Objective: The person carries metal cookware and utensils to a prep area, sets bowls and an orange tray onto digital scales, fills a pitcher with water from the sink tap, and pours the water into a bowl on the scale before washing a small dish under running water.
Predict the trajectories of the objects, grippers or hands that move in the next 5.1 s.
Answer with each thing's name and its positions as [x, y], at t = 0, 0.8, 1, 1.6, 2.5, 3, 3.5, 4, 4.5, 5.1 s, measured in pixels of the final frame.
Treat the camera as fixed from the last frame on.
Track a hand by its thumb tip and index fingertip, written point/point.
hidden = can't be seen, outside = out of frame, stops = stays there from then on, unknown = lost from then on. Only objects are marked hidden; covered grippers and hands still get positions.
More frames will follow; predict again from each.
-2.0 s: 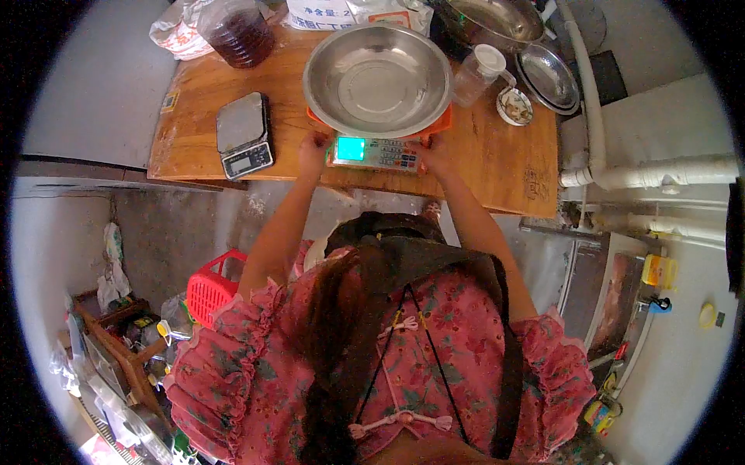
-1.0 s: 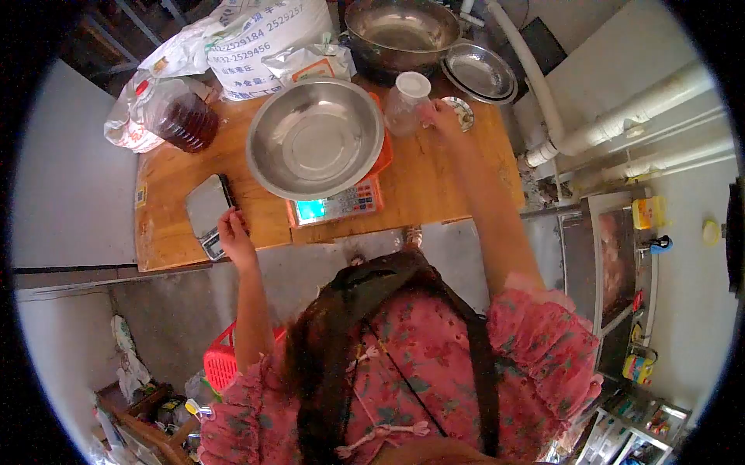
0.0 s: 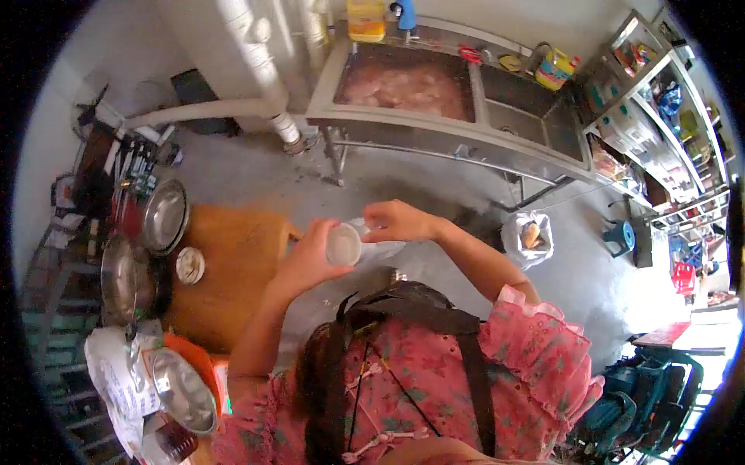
clear plastic pitcher: [372, 239] [506, 102] [515, 90] [551, 88] [556, 90] [564, 103] [539, 97] [526, 110] [537, 101] [546, 100]
white round pitcher lid: [342, 244] [495, 95] [506, 81] [546, 83] [535, 94] [533, 99] [521, 92] [516, 94] [517, 94] [534, 79]
left hand: [348, 270]/[336, 224] [489, 119]/[491, 96] [503, 101]/[503, 82] [546, 99]/[540, 83] [529, 91]/[531, 97] [528, 97]/[527, 101] [515, 87]/[514, 94] [508, 89]/[507, 94] [510, 89]/[508, 94] [532, 90]/[526, 75]
right hand: [368, 240]/[376, 227] [508, 104]/[515, 104] [520, 94]/[526, 93] [553, 90]/[557, 89] [547, 84]/[546, 83] [548, 86]/[551, 88] [530, 70]/[531, 73] [526, 86]/[522, 88] [539, 84]/[541, 90] [552, 98]/[549, 96]

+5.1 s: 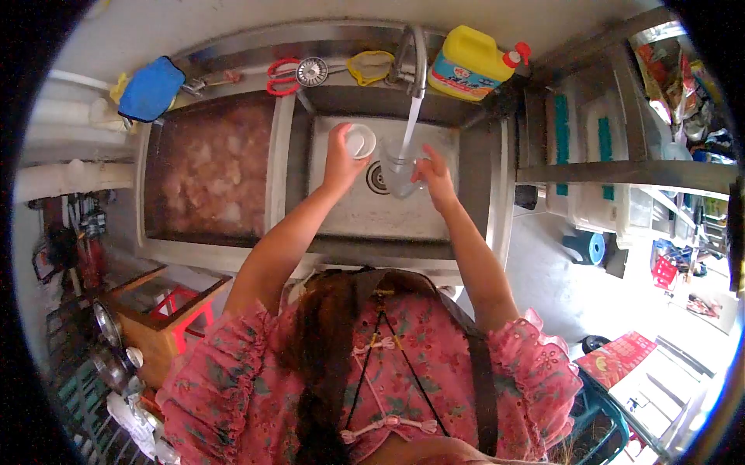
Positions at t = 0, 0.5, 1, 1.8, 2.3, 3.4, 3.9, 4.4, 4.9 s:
clear plastic pitcher: [402, 170] [405, 175] [395, 187] [422, 172] [396, 166] [392, 154] [404, 154] [402, 167] [404, 169]
white round pitcher lid: [360, 142] [351, 148] [388, 160] [372, 153] [349, 159] [379, 175] [379, 170] [361, 163] [366, 118]
left hand: [369, 155]/[351, 128] [362, 163]/[359, 144] [395, 174]/[397, 156] [355, 143]/[367, 149] [341, 159]/[344, 163] [363, 147]/[373, 157] [368, 146]/[383, 155] [351, 145]/[374, 149] [356, 99]/[367, 99]
right hand: [418, 163]/[422, 148] [426, 158]/[429, 143] [408, 171]/[410, 154] [422, 160]/[425, 142] [418, 157]/[425, 146] [410, 154]/[412, 144] [430, 152]/[423, 142] stops

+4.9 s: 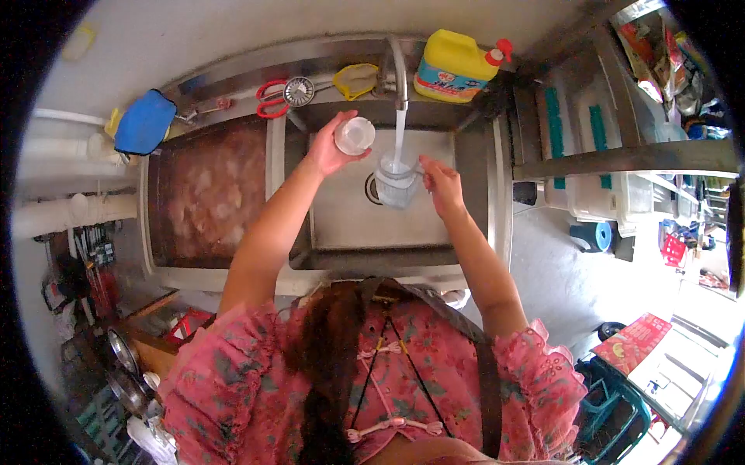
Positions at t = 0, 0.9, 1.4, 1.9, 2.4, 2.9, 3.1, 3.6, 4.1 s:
clear plastic pitcher: [397, 181] [395, 174] [397, 172] [396, 172] [398, 171] [399, 169] [404, 169] [405, 178] [397, 161]
white round pitcher lid: [355, 135] hidden hidden hidden hidden hidden hidden hidden [342, 203]
left hand: [343, 117]/[353, 115] [395, 94]/[401, 90] [381, 76]/[399, 87] [394, 95]/[394, 91] [403, 97]/[402, 93] [403, 90]/[402, 82] [404, 91]/[406, 84] [392, 106]/[394, 100] [347, 188]/[351, 189]
right hand: [425, 161]/[419, 160] [424, 163]/[418, 159] [425, 162]/[418, 160] [425, 163]/[418, 159] [425, 160]/[419, 156] [427, 159]/[420, 156] [431, 160]/[424, 158] [434, 167]/[426, 162] [426, 148]/[420, 144]

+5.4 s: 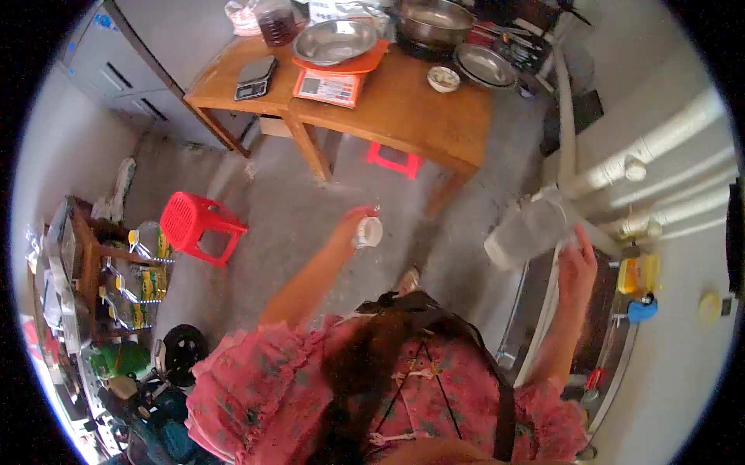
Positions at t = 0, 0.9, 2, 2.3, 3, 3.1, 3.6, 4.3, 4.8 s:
clear plastic pitcher: [530, 230] [371, 38] [362, 43] [365, 44] [375, 43] [377, 43] [379, 38] [377, 34] [375, 29]
white round pitcher lid: [368, 231] [241, 149] [298, 43] stops
left hand: [361, 211]/[370, 211] [230, 142]/[237, 140] [289, 31]/[299, 31] stops
right hand: [571, 248]/[577, 228] [365, 19]/[365, 17] [351, 22]/[356, 23] [352, 22]/[357, 23] [360, 22]/[365, 22] [361, 23]/[365, 22] [359, 21]/[364, 21] [354, 20]/[360, 20] [351, 20]/[356, 18]

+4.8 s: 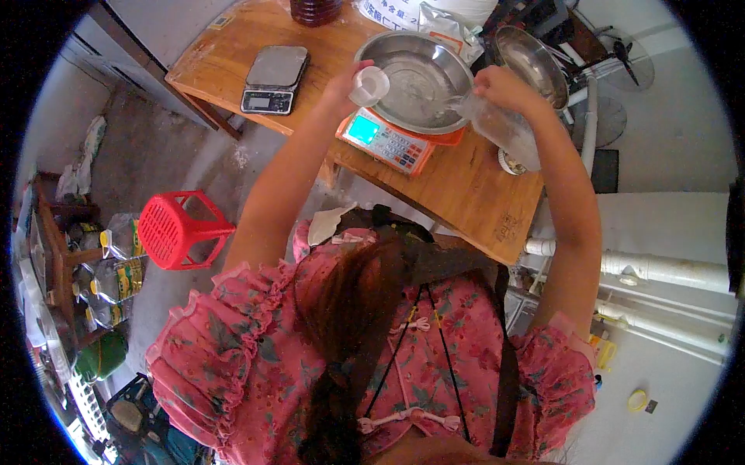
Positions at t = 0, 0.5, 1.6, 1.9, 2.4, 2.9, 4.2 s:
clear plastic pitcher: [505, 130] [517, 112] [494, 97] [534, 231] [516, 435] [509, 462] outside
white round pitcher lid: [370, 86] [370, 86] [389, 78] [475, 181] [512, 390] [530, 443] hidden
left hand: [360, 63]/[372, 63] [360, 63]/[372, 62] [381, 51]/[397, 54] [487, 155]/[496, 164] [529, 382]/[526, 388] [542, 442]/[535, 446] [515, 456]/[515, 460]
right hand: [476, 92]/[480, 86] [479, 87]/[481, 81] [484, 88]/[486, 73] [547, 223]/[553, 206] [521, 446]/[523, 441] outside outside

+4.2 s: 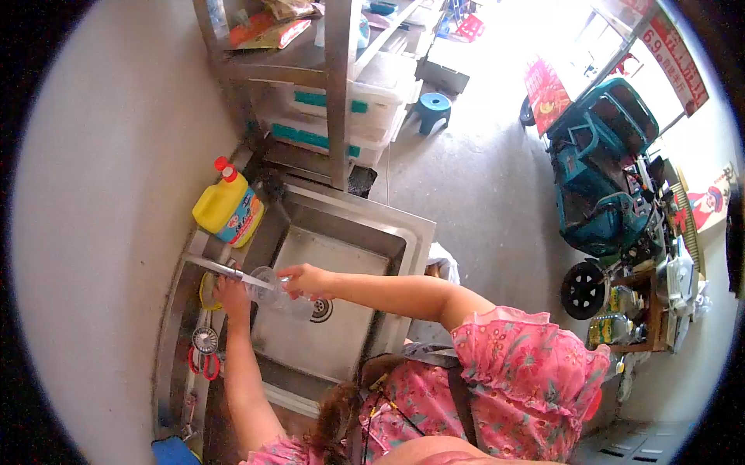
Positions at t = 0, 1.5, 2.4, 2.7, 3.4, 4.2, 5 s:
clear plastic pitcher: [279, 293] [283, 302] [282, 304] [283, 303] [290, 314] outside outside
white round pitcher lid: hidden [263, 292] [256, 285] [252, 266] [238, 284] outside outside
metal tap handle: [229, 277] [230, 278] [227, 277] [224, 267] [217, 269] hidden hidden
left hand: [242, 281]/[236, 264] [249, 271]/[248, 270] [246, 266]/[247, 267] [233, 257]/[244, 254] [216, 276]/[227, 266] outside outside
right hand: [284, 287]/[279, 278] [289, 290]/[287, 282] [290, 292]/[287, 284] [291, 290]/[289, 284] [299, 303]/[296, 293] [375, 462]/[340, 460] outside

